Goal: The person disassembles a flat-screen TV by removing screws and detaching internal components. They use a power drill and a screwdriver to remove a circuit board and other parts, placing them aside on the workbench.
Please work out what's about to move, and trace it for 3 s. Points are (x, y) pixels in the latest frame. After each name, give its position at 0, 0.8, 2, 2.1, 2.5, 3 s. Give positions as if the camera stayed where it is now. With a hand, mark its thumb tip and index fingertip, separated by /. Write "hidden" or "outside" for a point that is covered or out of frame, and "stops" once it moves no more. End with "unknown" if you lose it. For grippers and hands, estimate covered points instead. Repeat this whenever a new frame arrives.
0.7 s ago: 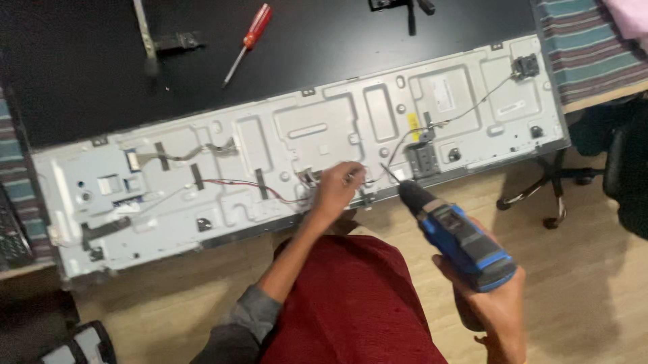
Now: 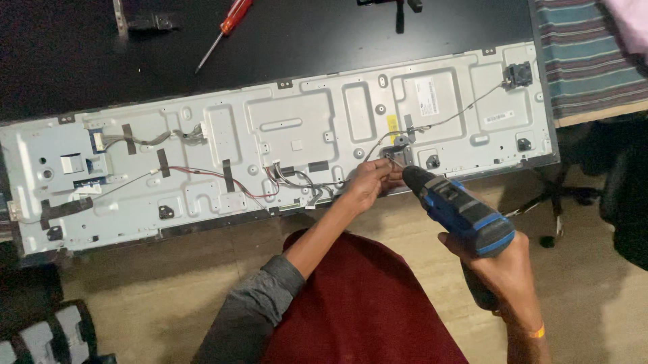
blue and black cordless drill: (461, 215) (463, 127) (476, 213) (476, 212) (462, 194) (435, 160)
left hand: (393, 165)/(401, 171) (375, 160)/(375, 154) (384, 183)/(393, 180) (385, 183)/(394, 179) (383, 183)/(393, 182) (365, 179)/(373, 183)
right hand: (443, 238)/(461, 212) (472, 168)/(484, 150) (464, 240)/(482, 220) (466, 241)/(486, 221) (467, 230)/(481, 214) (446, 200)/(454, 173)

